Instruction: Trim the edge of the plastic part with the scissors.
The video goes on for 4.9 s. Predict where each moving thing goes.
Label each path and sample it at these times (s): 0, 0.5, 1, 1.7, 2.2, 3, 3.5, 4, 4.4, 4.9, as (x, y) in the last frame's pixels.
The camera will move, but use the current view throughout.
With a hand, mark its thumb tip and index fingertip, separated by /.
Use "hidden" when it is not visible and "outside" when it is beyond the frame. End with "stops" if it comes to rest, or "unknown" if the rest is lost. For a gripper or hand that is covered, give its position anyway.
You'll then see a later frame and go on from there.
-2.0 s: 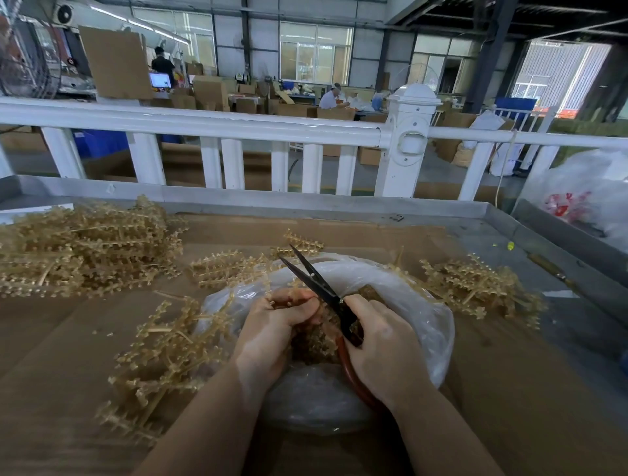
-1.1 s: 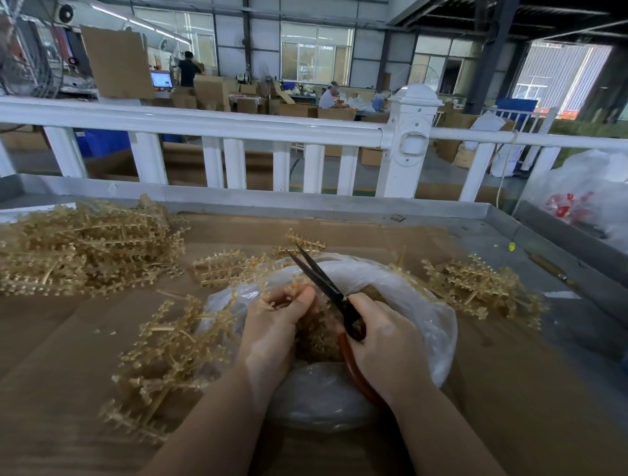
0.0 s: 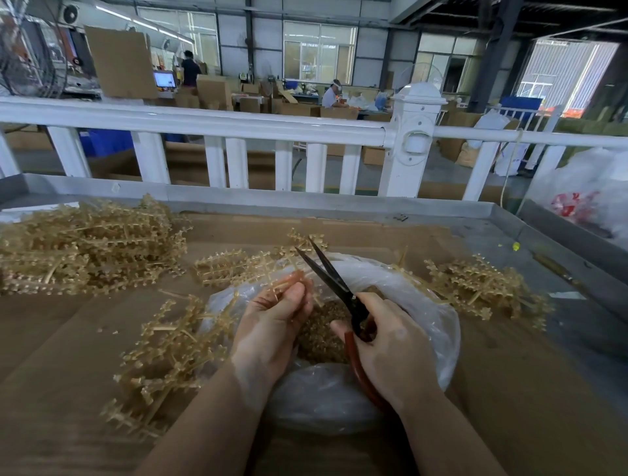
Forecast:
red-handled black scissors: (354, 307) (343, 316) (342, 316) (343, 317) (341, 319) (344, 315) (346, 315) (348, 312) (349, 312) (343, 317)
translucent golden plastic sprue: (292, 270) (278, 267) (278, 267) (282, 272) (284, 274) (295, 276) (302, 283) (311, 287) (310, 294) (302, 289)
left hand: (304, 290)/(305, 277) (293, 283)/(295, 273) (295, 288)/(296, 275) (302, 296)/(299, 277) (298, 296)/(295, 281) (305, 297)/(300, 281) (315, 303)/(311, 286) (313, 295)/(314, 274) (304, 288)/(306, 285) (288, 282)/(287, 278)
right hand: (332, 323)/(347, 303) (323, 335)/(335, 311) (321, 334)/(334, 313) (324, 334)/(337, 314) (322, 335)/(334, 317) (325, 332)/(336, 311) (325, 332)/(339, 312) (326, 328)/(341, 317) (326, 328)/(342, 312) (324, 335)/(337, 312)

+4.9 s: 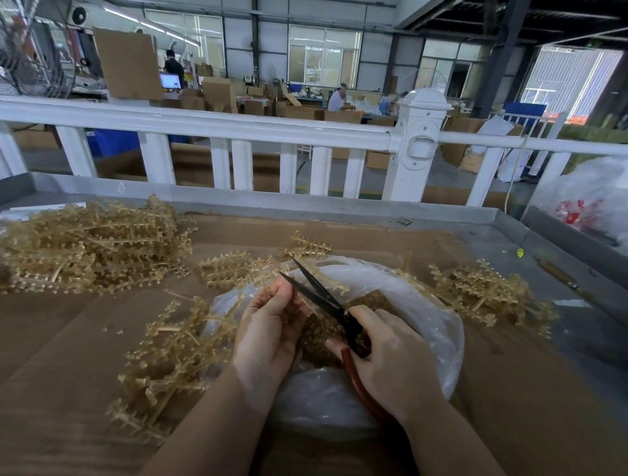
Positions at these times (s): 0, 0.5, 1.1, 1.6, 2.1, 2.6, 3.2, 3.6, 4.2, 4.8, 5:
translucent golden plastic sprue: (307, 292) (314, 302) (321, 308) (321, 306) (314, 294) (309, 290) (305, 301) (309, 306) (311, 309) (317, 310) (317, 309)
left hand: (293, 285)/(293, 281) (306, 292)/(309, 286) (317, 297)/(323, 299) (314, 293)/(320, 296) (313, 292)/(314, 276) (305, 286)/(301, 270) (304, 284)/(302, 292) (305, 284)/(305, 283) (297, 293)/(301, 286) (307, 291)/(311, 293) (309, 290)/(313, 291)

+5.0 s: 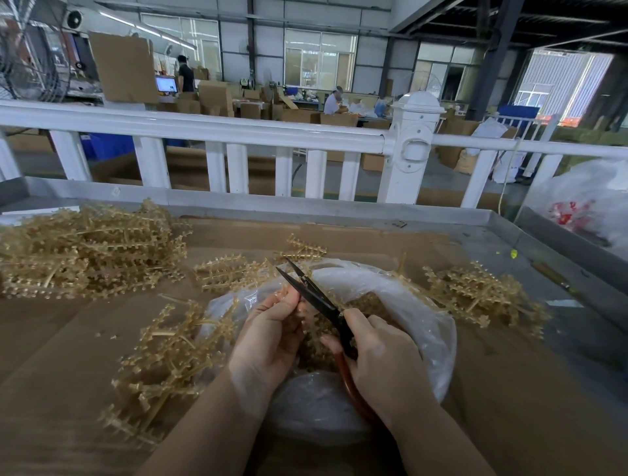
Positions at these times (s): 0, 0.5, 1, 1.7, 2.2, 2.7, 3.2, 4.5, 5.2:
translucent golden plastic sprue: (311, 312) (311, 316) (314, 317) (315, 316) (314, 318) (315, 318) (317, 318) (304, 292) (300, 272)
left hand: (302, 292)/(307, 294) (308, 298)/(312, 298) (311, 297)/(316, 296) (311, 296)/(317, 296) (304, 293)/(306, 296) (309, 298)/(313, 300) (315, 297)/(320, 299) (301, 298)/(313, 280) (291, 298)/(282, 267)

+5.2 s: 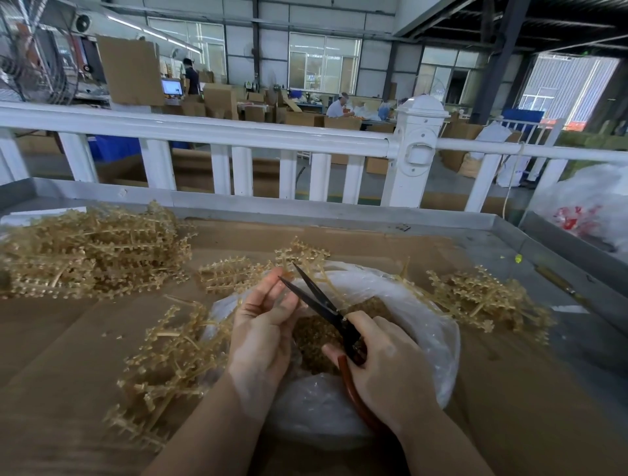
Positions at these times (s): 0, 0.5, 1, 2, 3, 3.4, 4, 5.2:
translucent golden plastic sprue: (304, 275) (301, 274) (308, 278) (298, 277) (301, 279) (309, 280) (319, 286) (320, 300)
left hand: (295, 300)/(286, 270) (291, 299)/(279, 272) (302, 301)/(292, 273) (306, 298)/(304, 275) (301, 297)/(285, 294) (300, 298)/(287, 293) (307, 304)/(306, 279) (302, 301)/(305, 289)

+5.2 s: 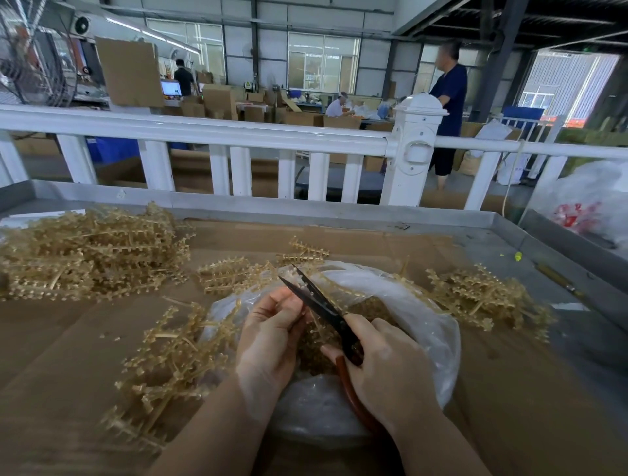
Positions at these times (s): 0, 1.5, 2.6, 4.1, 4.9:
red-handled black scissors: (344, 329) (346, 327) (348, 326) (385, 288) (371, 292)
translucent golden plastic sprue: (318, 299) (323, 304) (324, 305) (332, 294) (321, 289)
left hand: (300, 301)/(303, 289) (313, 305)/(307, 301) (318, 310)/(316, 305) (329, 295)/(327, 292) (339, 304)/(340, 298)
right hand: (321, 346)/(340, 321) (331, 342)/(342, 332) (332, 339)/(342, 332) (362, 297)/(361, 276) (350, 304)/(347, 288)

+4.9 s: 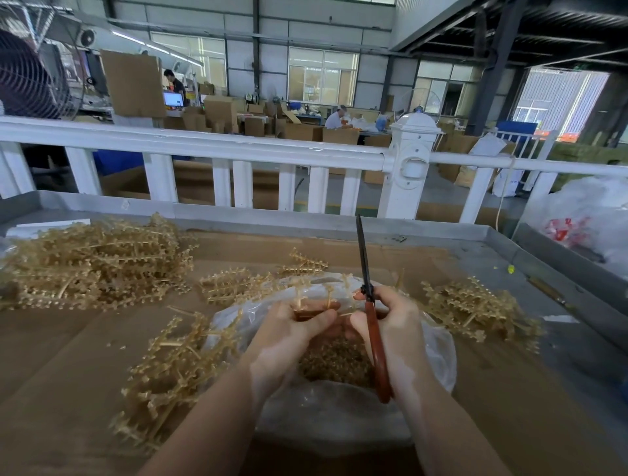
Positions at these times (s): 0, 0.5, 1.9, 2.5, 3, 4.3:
red-handled black scissors: (370, 302) (357, 308) (342, 336) stops
translucent golden plastic sprue: (322, 299) (319, 299) (269, 288) (271, 289) (267, 293) (272, 291)
left hand: (339, 314)/(340, 309) (346, 325)/(339, 316) (297, 308)/(290, 297) (302, 319)/(290, 301) (300, 319)/(282, 294) (298, 305)/(290, 298)
right hand: (350, 314)/(346, 299) (339, 317)/(335, 306) (322, 354)/(332, 330) (321, 356)/(331, 334) (320, 357)/(331, 331) (315, 351)/(330, 334)

